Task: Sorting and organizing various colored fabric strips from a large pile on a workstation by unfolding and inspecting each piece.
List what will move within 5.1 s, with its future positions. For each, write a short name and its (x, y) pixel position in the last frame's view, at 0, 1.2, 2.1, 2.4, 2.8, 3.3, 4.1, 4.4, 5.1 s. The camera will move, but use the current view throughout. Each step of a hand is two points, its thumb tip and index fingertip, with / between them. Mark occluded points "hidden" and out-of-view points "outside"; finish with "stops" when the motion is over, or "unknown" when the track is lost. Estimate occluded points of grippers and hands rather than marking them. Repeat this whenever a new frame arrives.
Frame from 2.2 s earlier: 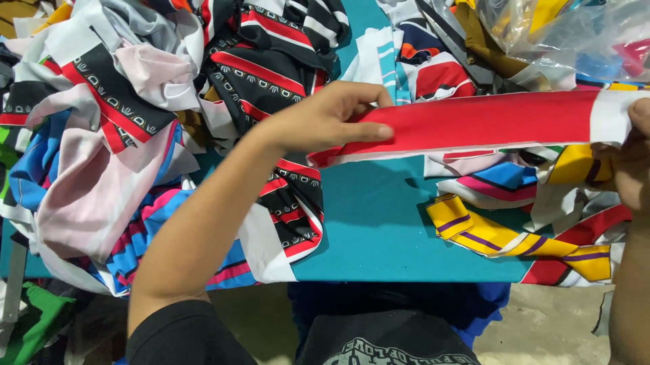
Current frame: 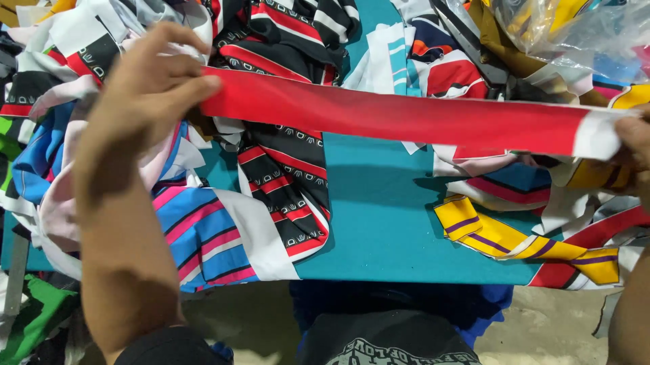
red fabric strip with white end: (406, 119) (339, 143) (417, 153) (446, 140) (444, 142) (429, 158) (422, 158) (411, 174) (405, 139)
left hand: (216, 83)/(211, 55) (189, 86)/(193, 80) (447, 130)/(462, 115) (459, 130)/(463, 116) (459, 129)/(457, 109) (462, 132)/(469, 116) (410, 167)/(413, 157) (411, 185)/(417, 149) (366, 145)/(370, 133)
right hand: (613, 120)/(622, 122) (501, 110)/(499, 105) (465, 119)/(460, 119) (467, 115)/(460, 112) (475, 108)/(460, 119) (467, 148)/(458, 128) (433, 164)/(411, 123) (435, 176)/(427, 168) (456, 146)/(449, 127)

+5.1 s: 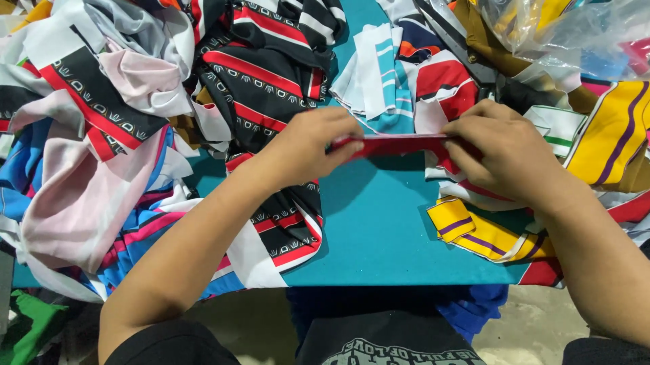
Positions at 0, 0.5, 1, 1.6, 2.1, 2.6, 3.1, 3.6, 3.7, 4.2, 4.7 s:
red fabric strip with white end: (398, 145) (390, 139) (394, 157) (367, 126) (388, 152) (415, 165) (407, 199) (410, 159) (413, 152) (417, 173) (422, 154)
left hand: (358, 152)/(362, 140) (334, 107)/(335, 86) (381, 101)/(390, 69) (321, 67)/(314, 45) (374, 106)/(372, 85) (427, 164)/(428, 133) (422, 183)/(449, 128) (392, 156)/(407, 148) (393, 147)/(401, 142) (402, 170)/(411, 161) (415, 149)/(418, 133)
right hand: (449, 150)/(442, 131) (442, 161)/(429, 149) (414, 166)/(401, 167) (425, 164)/(406, 162) (423, 163)/(406, 161) (427, 142)/(401, 155) (415, 188)/(409, 197) (424, 160)/(416, 149) (424, 152)/(417, 140) (411, 180)/(404, 148) (431, 169)/(410, 154)

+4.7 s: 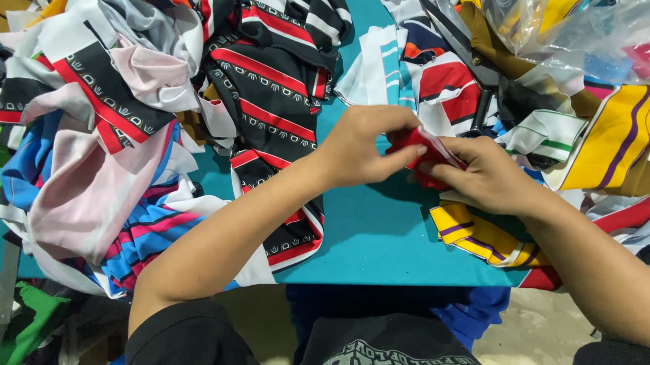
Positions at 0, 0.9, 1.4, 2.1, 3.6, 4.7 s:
red fabric strip with white end: (427, 154) (414, 142) (416, 163) (415, 163) (426, 151) (429, 139)
left hand: (420, 149)/(424, 133) (413, 131)/(415, 115) (426, 143)/(430, 131) (411, 138)/(419, 128) (423, 155)/(432, 134) (424, 148)/(425, 123)
right hand: (435, 170)/(415, 155) (419, 174)/(407, 160) (419, 169)/(403, 148) (414, 164)/(394, 162) (439, 148)/(437, 123) (443, 144)/(440, 124)

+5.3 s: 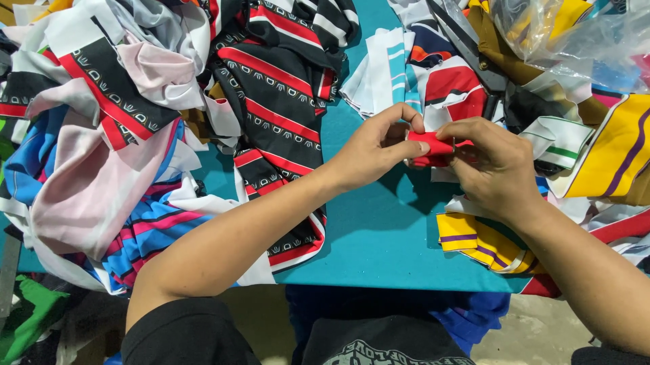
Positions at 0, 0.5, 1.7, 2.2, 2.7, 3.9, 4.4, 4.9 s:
red fabric strip with white end: (431, 147) (433, 145) (439, 134) hidden hidden hidden hidden hidden
yellow fabric strip with purple stripe: (487, 245) (487, 245) (487, 245) (487, 245) (487, 245) (487, 245) (490, 220) (459, 160)
blue, pink and white striped fabric scrap: hidden hidden (516, 196) (516, 196) (516, 196) (516, 196) (513, 181) (496, 151)
left hand: (424, 148)/(424, 132) (431, 161)/(432, 129) (428, 151)/(434, 130) (421, 147)/(426, 146) (424, 154)/(428, 150) (429, 206)/(451, 195) (428, 176)/(439, 180) (419, 137)/(424, 134)
right hand: (452, 151)/(439, 136) (438, 155)/(432, 138) (443, 148)/(445, 124) unknown

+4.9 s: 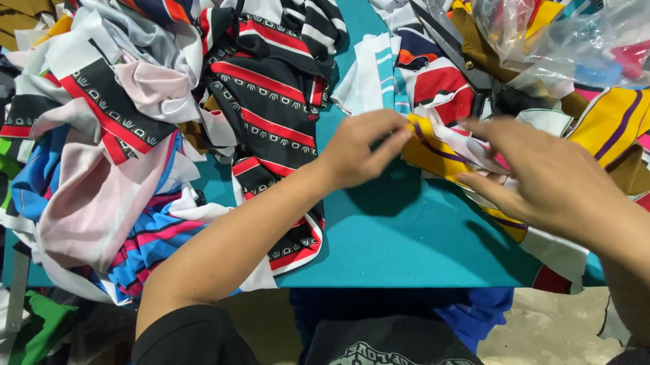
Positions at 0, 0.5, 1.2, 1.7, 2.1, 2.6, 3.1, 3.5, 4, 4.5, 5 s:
yellow fabric strip with purple stripe: (445, 157) (369, 135) (416, 137) (433, 153) (432, 159) (366, 116) (391, 158) (365, 126) (349, 125) (379, 134) (412, 184)
blue, pink and white striped fabric scrap: (477, 147) (512, 168) (512, 168) (512, 168) (512, 168) (512, 168) (512, 168) (512, 168) (512, 168) hidden hidden
left hand: (408, 136)/(413, 134) (338, 62)/(336, 86) (381, 104)/(387, 90) (406, 135)/(409, 130) (408, 152)/(426, 125) (312, 56)/(328, 36) (400, 135)/(395, 112) (341, 76)/(346, 60) (329, 67)/(321, 42) (331, 73)/(340, 36) (412, 172)/(393, 177)
right hand: (461, 181)/(466, 127) (404, 154)/(398, 153) (439, 144)/(428, 117) (426, 152)/(425, 124) (423, 147)/(425, 121) (397, 150)/(391, 119) (384, 161)/(385, 178) (405, 164)/(393, 165) (392, 176)/(373, 162) (415, 168)/(404, 176) (418, 183)/(404, 187)

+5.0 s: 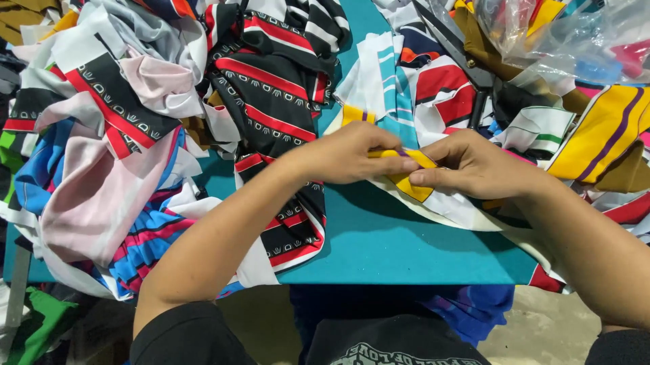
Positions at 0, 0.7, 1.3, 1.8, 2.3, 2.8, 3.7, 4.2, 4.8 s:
yellow fabric strip with purple stripe: (408, 172) (360, 139) (348, 141) (375, 145) (375, 148) (378, 139) (359, 175) (373, 168) (399, 165)
left hand: (410, 170)/(392, 175) (345, 123)/(346, 132) (342, 123)/(332, 101) (364, 146)/(377, 121) (376, 143)/(365, 118) (370, 138)/(371, 133) (360, 156)/(362, 154) (357, 177)/(356, 171) (386, 148)/(377, 153)
right hand: (416, 181)/(402, 185) (413, 189)/(390, 187) (416, 155)/(416, 122) (428, 106)/(433, 87) (455, 131)/(452, 110) (452, 135)/(448, 123) (472, 147)/(465, 144) (415, 183)/(405, 136) (410, 186)/(407, 160)

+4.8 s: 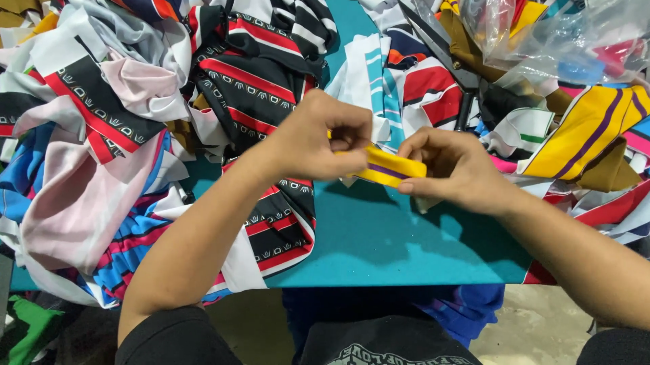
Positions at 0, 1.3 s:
yellow fabric strip with purple stripe: (388, 168) (406, 162)
left hand: (374, 152)/(365, 156) (381, 130)/(381, 118)
right hand: (399, 189)/(396, 163) (420, 156)/(407, 158)

